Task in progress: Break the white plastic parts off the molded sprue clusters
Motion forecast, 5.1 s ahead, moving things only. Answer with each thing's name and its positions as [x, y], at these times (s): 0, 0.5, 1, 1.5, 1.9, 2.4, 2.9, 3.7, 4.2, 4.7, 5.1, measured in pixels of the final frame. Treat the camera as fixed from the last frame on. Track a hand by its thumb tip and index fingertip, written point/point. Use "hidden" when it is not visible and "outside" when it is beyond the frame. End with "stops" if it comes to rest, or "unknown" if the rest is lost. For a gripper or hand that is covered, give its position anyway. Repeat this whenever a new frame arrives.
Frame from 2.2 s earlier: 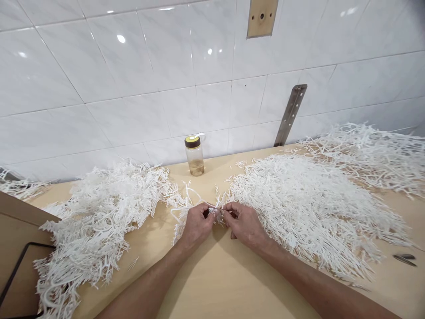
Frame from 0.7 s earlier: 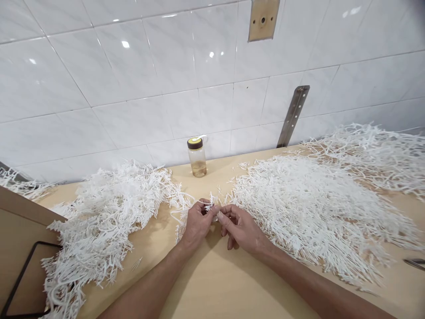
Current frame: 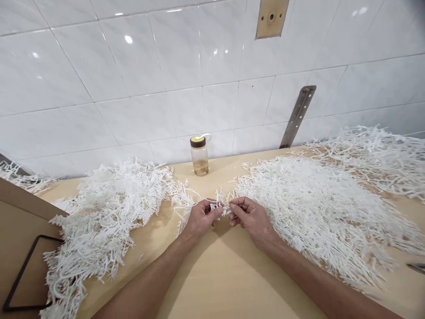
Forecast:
white plastic sprue cluster: [216, 206] [214, 206] [211, 204] [212, 204] [214, 203] [214, 202] [213, 203] [213, 206] [207, 206] [210, 202] [214, 205]
right hand: [229, 203]/[230, 206] [230, 204]/[230, 205] [228, 204]/[227, 211] [224, 209]/[225, 218] [227, 209]/[227, 212] [227, 209]/[227, 211] [227, 207]/[227, 208] [229, 211]/[226, 213] [228, 211]/[229, 211] [234, 205]/[236, 204] [228, 209]/[226, 212]

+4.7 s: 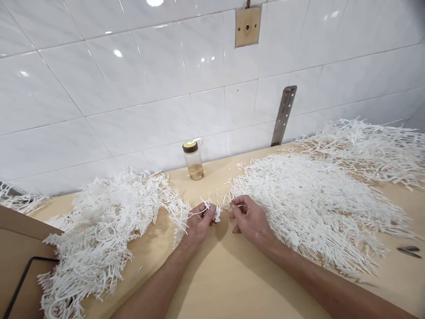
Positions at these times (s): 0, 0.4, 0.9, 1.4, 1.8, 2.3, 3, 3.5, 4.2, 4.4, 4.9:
white plastic sprue cluster: [207, 206] [211, 209] [212, 213] [213, 215] [204, 208] [209, 210] [213, 213] [206, 207] [211, 209] stops
left hand: [215, 207]/[216, 212] [220, 208]/[218, 217] [221, 211]/[218, 220] [219, 211]/[217, 222] [213, 207]/[211, 216] [218, 209]/[216, 218] [221, 212]/[217, 222] [216, 206]/[214, 216] [218, 208]/[216, 222] [219, 208]/[219, 221] [220, 210]/[218, 226]
right hand: [230, 206]/[232, 205] [224, 211]/[223, 214] [225, 218]/[225, 218] [224, 217]/[225, 218] [226, 217]/[227, 215] [228, 207]/[228, 209] [226, 216]/[224, 218] [225, 213]/[229, 214] [223, 212]/[225, 221] [224, 210]/[227, 220] [225, 205]/[231, 218]

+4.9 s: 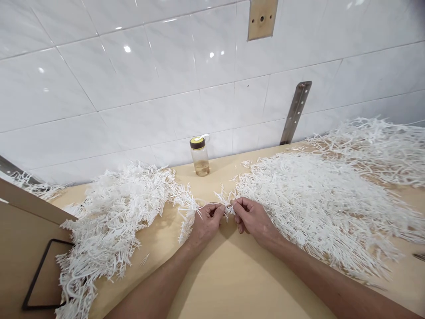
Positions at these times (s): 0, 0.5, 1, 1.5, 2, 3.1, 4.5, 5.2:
left hand: [226, 205]/[223, 221] [226, 203]/[223, 218] [224, 200]/[222, 210] [229, 206]/[226, 208] [230, 207]/[222, 215] [233, 207]/[223, 217] [233, 211]/[225, 216] [230, 209]/[225, 215]
right hand: [231, 200]/[236, 214] [234, 198]/[236, 214] [231, 204]/[232, 212] [231, 205]/[232, 208] [231, 207]/[233, 208] [237, 209]/[235, 211] [240, 212]/[236, 212] [238, 208]/[235, 210]

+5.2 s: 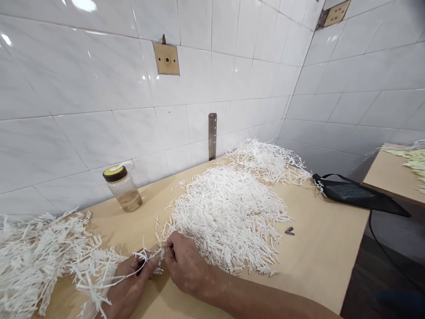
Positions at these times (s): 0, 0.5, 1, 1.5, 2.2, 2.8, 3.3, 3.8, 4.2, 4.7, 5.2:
white plastic sprue cluster: [142, 256] [140, 260] [136, 261] [134, 258] [143, 260] [133, 260] [136, 260] [135, 259] [140, 260] [143, 261] [144, 260]
left hand: [158, 257]/[157, 265] [154, 257]/[151, 275] [151, 260]/[143, 278] [149, 253]/[142, 273] [159, 259]/[156, 272] [149, 254]/[137, 283] [152, 255]/[141, 281] [150, 255]/[138, 284] [155, 256]/[152, 274] [157, 258]/[159, 270] [158, 256]/[155, 274]
right hand: [170, 250]/[167, 253] [164, 250]/[167, 256] [172, 248]/[175, 249] [166, 248]/[169, 252] [167, 254]/[164, 257] [171, 245]/[175, 247] [170, 240]/[177, 247] [167, 247]/[167, 249] [163, 258]/[162, 257] [164, 257]/[161, 260] [166, 256]/[165, 259]

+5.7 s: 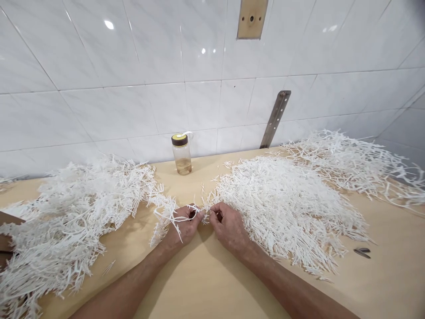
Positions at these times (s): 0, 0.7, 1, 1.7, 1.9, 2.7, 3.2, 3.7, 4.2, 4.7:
white plastic sprue cluster: [195, 209] [191, 207] [192, 207] [193, 208] [193, 207] [195, 210] [195, 209] [195, 214] [196, 219] [195, 213]
left hand: [205, 210]/[198, 222] [201, 206]/[197, 220] [204, 208]/[200, 220] [204, 209]/[200, 221] [203, 208]/[199, 220] [204, 210]/[205, 213] [205, 210]/[206, 213] [207, 212]/[203, 218] [205, 214]/[201, 223] [208, 214]/[208, 216]
right hand: [213, 213]/[211, 215] [220, 209]/[221, 206] [209, 213]/[207, 212] [211, 215]/[210, 216] [213, 216]/[213, 216] [208, 214]/[211, 220] [208, 215]/[210, 218] [210, 216]/[210, 219] [210, 219]/[210, 220] [209, 221]/[207, 224]

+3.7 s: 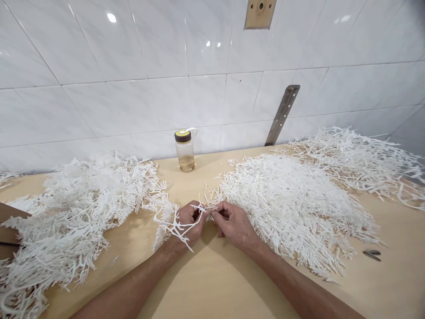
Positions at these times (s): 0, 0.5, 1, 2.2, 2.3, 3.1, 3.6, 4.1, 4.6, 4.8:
white plastic sprue cluster: [198, 212] [199, 216] [197, 211] [198, 207] [197, 207] [190, 200] [191, 202] [192, 204] stops
left hand: [210, 210]/[206, 215] [208, 212]/[204, 221] [211, 212]/[211, 214] [213, 210]/[207, 217] [211, 209]/[205, 219] [204, 201]/[201, 209] [205, 202]/[201, 214] [208, 203]/[203, 214] stops
right hand: [213, 214]/[213, 217] [213, 216]/[213, 218] [212, 219]/[210, 222] [213, 218]/[212, 220] [212, 220]/[212, 222] [218, 212]/[221, 212] [213, 217]/[209, 214] [209, 217]/[207, 219] [209, 219]/[208, 222] [210, 218]/[210, 223]

